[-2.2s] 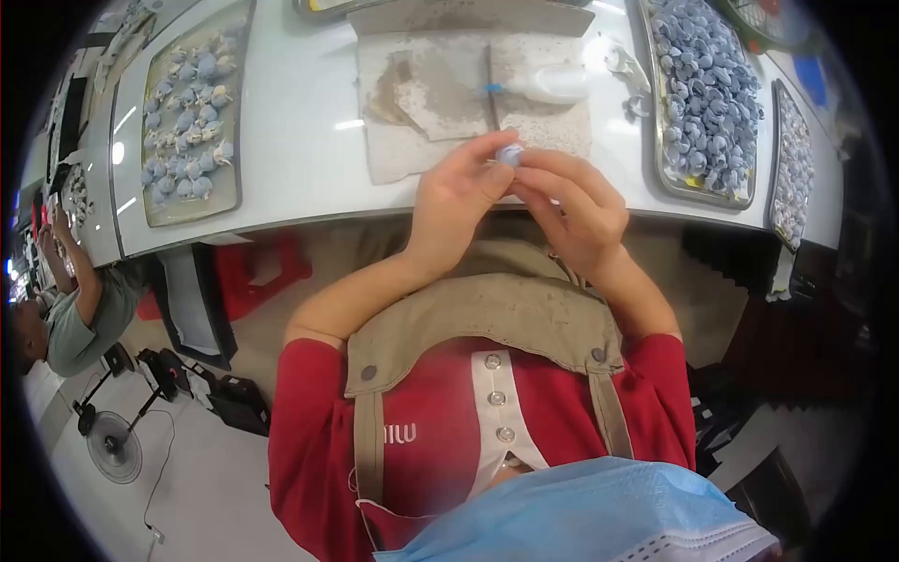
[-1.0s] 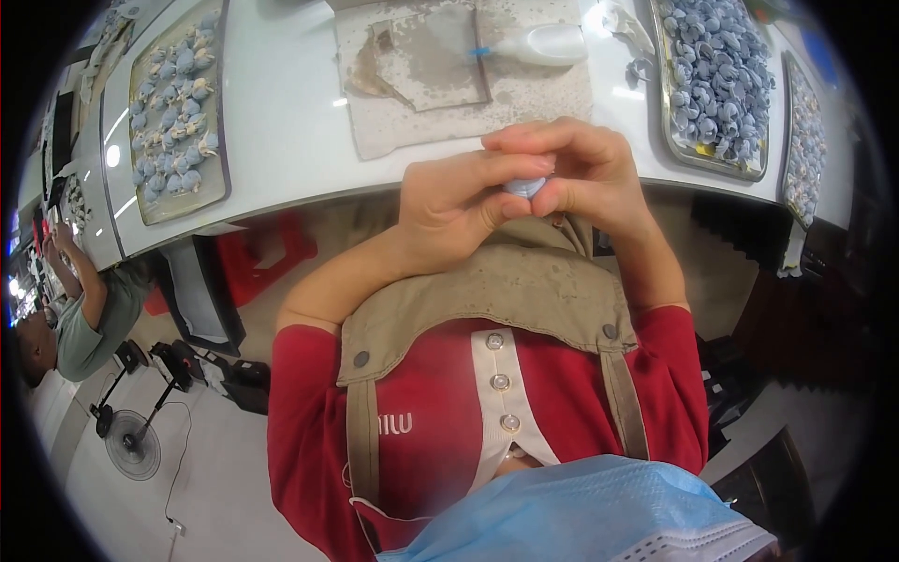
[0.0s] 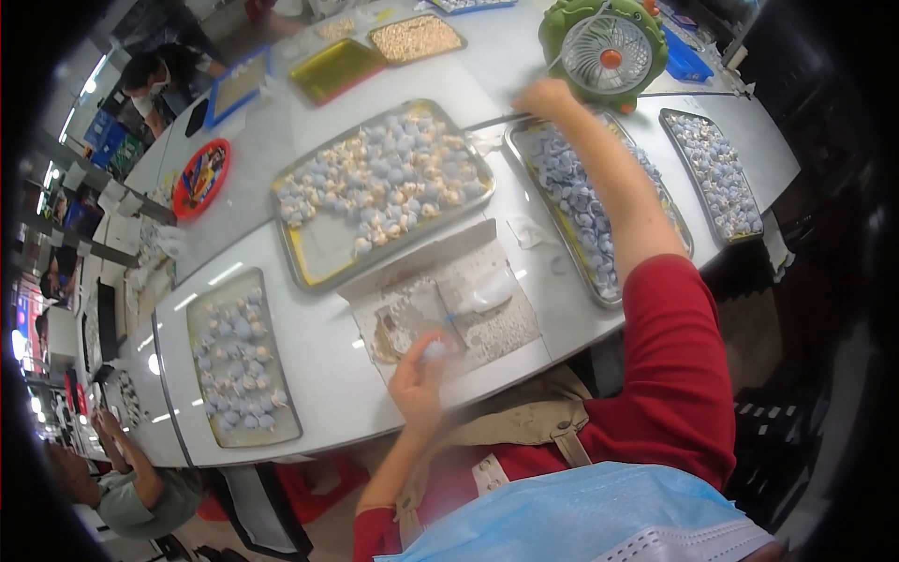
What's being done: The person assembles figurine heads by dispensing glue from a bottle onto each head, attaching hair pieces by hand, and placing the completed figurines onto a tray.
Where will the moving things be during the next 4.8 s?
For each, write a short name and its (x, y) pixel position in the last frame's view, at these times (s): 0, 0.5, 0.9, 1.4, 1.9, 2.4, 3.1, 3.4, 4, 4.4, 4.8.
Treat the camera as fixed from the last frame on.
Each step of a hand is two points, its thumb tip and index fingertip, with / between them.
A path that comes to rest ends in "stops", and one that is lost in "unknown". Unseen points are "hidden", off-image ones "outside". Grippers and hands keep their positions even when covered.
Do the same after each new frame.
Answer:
blue-haired figurine head: (435, 350) (434, 353) (425, 343) (448, 351) (474, 342) (489, 348) hidden hidden hidden hidden hidden
left hand: (440, 359)/(428, 336) (441, 359)/(429, 336) (430, 348)/(418, 331) (450, 359)/(443, 339) (478, 363)/(470, 324) (491, 365)/(487, 340) (205, 338)/(194, 327) unknown
right hand: (519, 105)/(531, 104) (533, 111)/(554, 110) (509, 129)/(510, 113) (490, 346)/(482, 326) (489, 354)/(473, 313) (499, 354)/(480, 327) (545, 288)/(542, 282) (545, 298)/(540, 291) (540, 294)/(536, 287) stops

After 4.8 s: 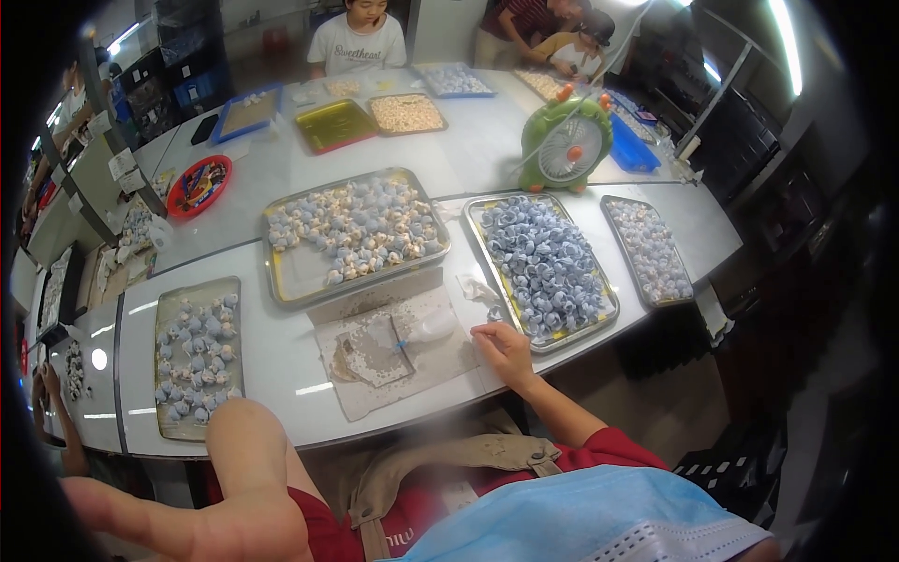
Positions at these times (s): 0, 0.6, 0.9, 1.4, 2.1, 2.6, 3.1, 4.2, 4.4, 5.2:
white glue bottle with blue nozzle: (430, 329) (430, 329) (430, 329) (430, 329) (436, 325) (474, 355) (490, 382) (484, 386) (483, 385) (442, 341)
figurine head with blue fringe: hidden hidden hidden hidden (344, 325) (409, 394) (422, 401) (418, 403) stops
right hand: (481, 335)/(479, 330) (483, 335)/(480, 330) (485, 338)/(482, 332) (491, 332)/(485, 327) (446, 324)/(443, 301) (479, 355)/(478, 341) (488, 389)/(496, 364) (476, 391)/(485, 368) (474, 391)/(484, 368) (449, 338)/(455, 331)

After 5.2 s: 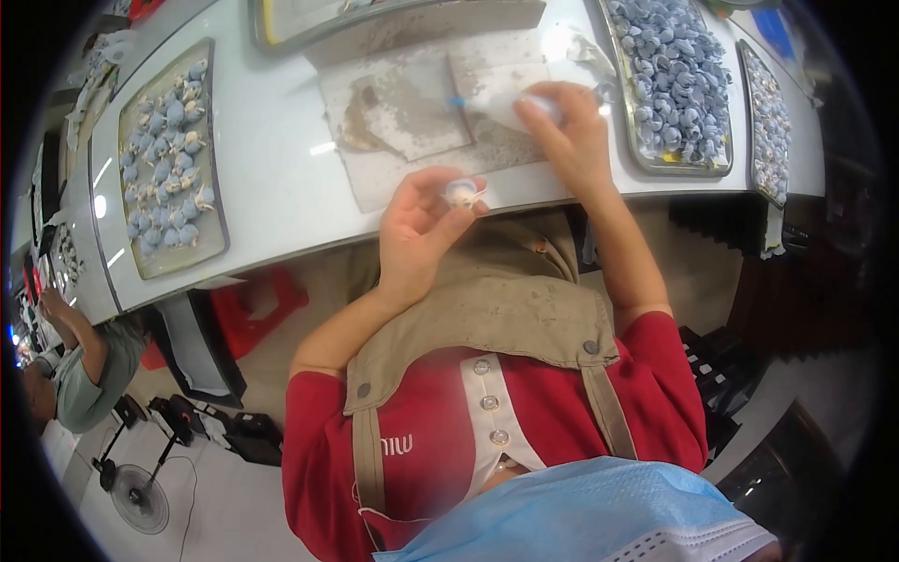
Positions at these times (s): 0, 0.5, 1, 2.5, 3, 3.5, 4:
figurine head with blue fringe: (461, 194) (475, 193) (492, 173) (507, 214) (509, 225) (251, 129) hidden
blue hair piece: hidden hidden (523, 194) (506, 221) (508, 230) (252, 125) hidden
left hand: (466, 212)/(457, 175) (480, 210)/(473, 171) (502, 204)/(489, 146) (503, 240)/(514, 193) (505, 244)/(519, 211) (270, 133)/(243, 119) outside
right hand: (532, 108)/(540, 100) (633, 45)/(644, 49) (546, 193)/(536, 194) (512, 248)/(479, 180) (505, 248)/(486, 199) (534, 158)/(532, 116) (575, 96)/(577, 77)

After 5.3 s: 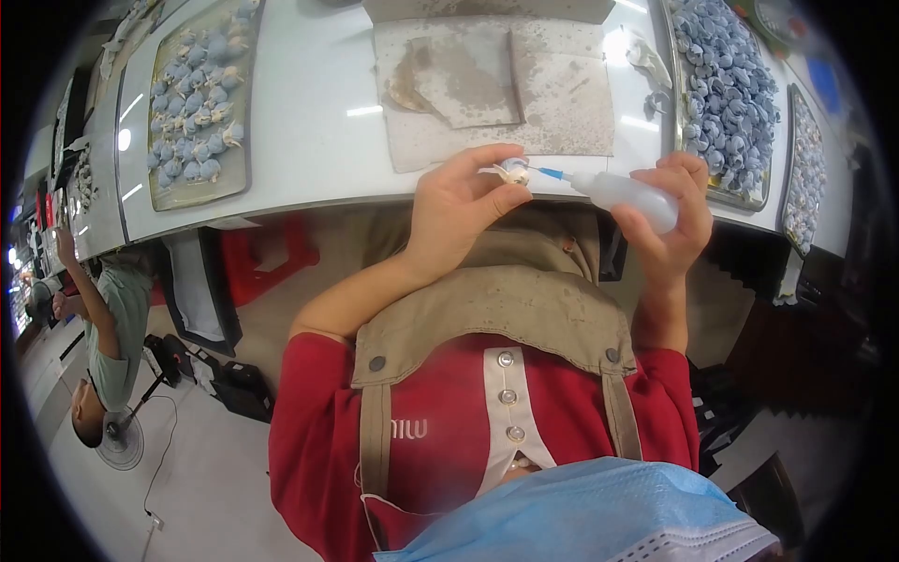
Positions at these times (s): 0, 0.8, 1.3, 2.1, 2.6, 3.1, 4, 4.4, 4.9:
white glue bottle with blue nozzle: (629, 198) (628, 197) (628, 195) (578, 73) stops
figurine head with blue fringe: (514, 171) (510, 170) (504, 167) (520, 172) (540, 191) (540, 171) (530, 185) (550, 203) (550, 223)
blue hair piece: hidden hidden hidden hidden hidden (721, 117) (535, 184) (549, 208) (550, 227)
left hand: (518, 192)/(517, 152) (517, 188)/(513, 151) (507, 181)/(508, 146) (523, 187)/(529, 153) (538, 204)/(548, 169) (541, 195)/(545, 147) (536, 202)/(542, 166) (543, 225)/(564, 185) (549, 244)/(564, 211)
right hand: (614, 206)/(642, 180) (616, 202)/(642, 175) (608, 200)/(637, 174) (575, 77)/(592, 51) (699, 141)/(699, 125) (710, 124)/(725, 117) (554, 206)/(560, 190) (549, 231)/(545, 148) (546, 248)/(538, 184)

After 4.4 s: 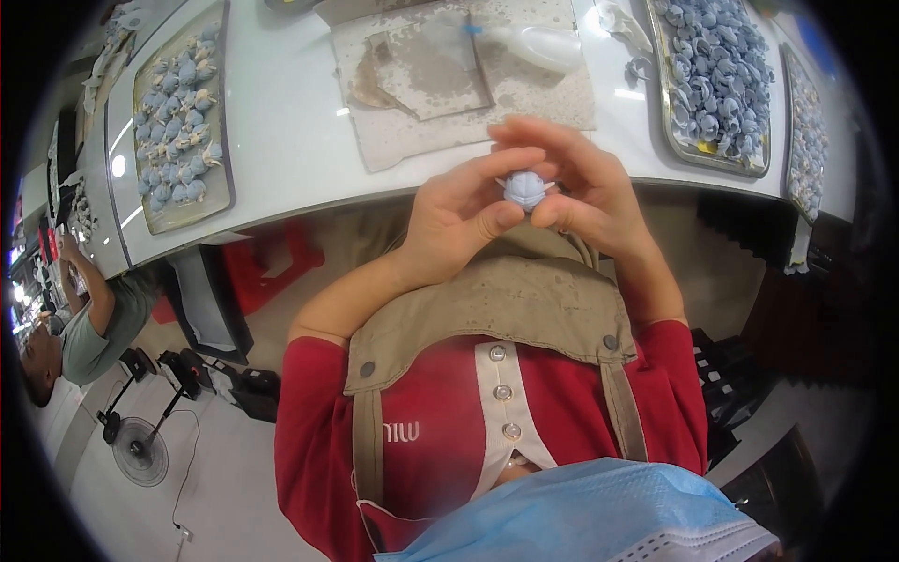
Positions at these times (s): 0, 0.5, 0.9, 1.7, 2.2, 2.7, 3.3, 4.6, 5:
figurine head with blue fringe: (525, 185) (529, 207) (521, 197) hidden hidden hidden hidden hidden hidden
blue hair piece: (525, 191) (529, 211) (523, 197) hidden hidden hidden hidden hidden hidden
figurine head with blue fringe: hidden hidden hidden hidden hidden (488, 135) (391, 102) stops
left hand: (519, 209)/(540, 165) (528, 229)/(543, 193) (522, 212)/(539, 184) outside outside (487, 151)/(489, 114) (411, 113)/(390, 83) stops
right hand: (527, 216)/(515, 129) (526, 233)/(511, 166) (526, 220)/(507, 153) (585, 54)/(590, 32) (560, 70)/(568, 35) (546, 86)/(560, 50) stops

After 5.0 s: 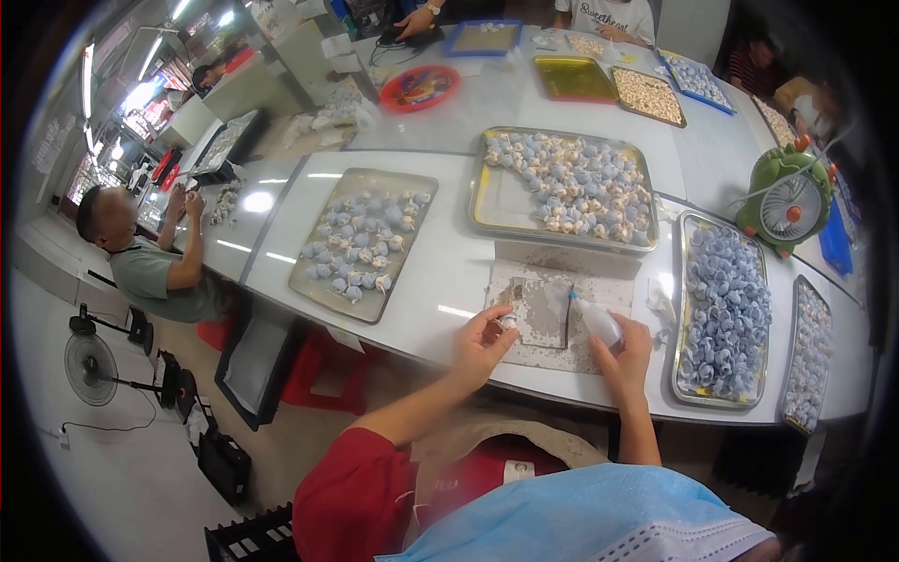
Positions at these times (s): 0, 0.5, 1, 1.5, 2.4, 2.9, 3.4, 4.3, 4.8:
figurine head with blue fringe: (507, 322) (509, 322) (510, 322) (509, 319) (428, 356) hidden hidden hidden (350, 446)
left hand: (515, 333)/(510, 309) (516, 334)/(510, 310) (518, 334)/(512, 311) (517, 333)/(511, 308) (444, 372)/(435, 338) outside outside outside (352, 462)/(331, 416)
right hand: (597, 342)/(613, 317) (599, 341)/(620, 310) (598, 341)/(620, 308) (598, 340)/(620, 307) (597, 338)/(617, 307) (602, 338)/(621, 309) (595, 339)/(613, 309) (606, 337)/(622, 311) (618, 331)/(629, 311)

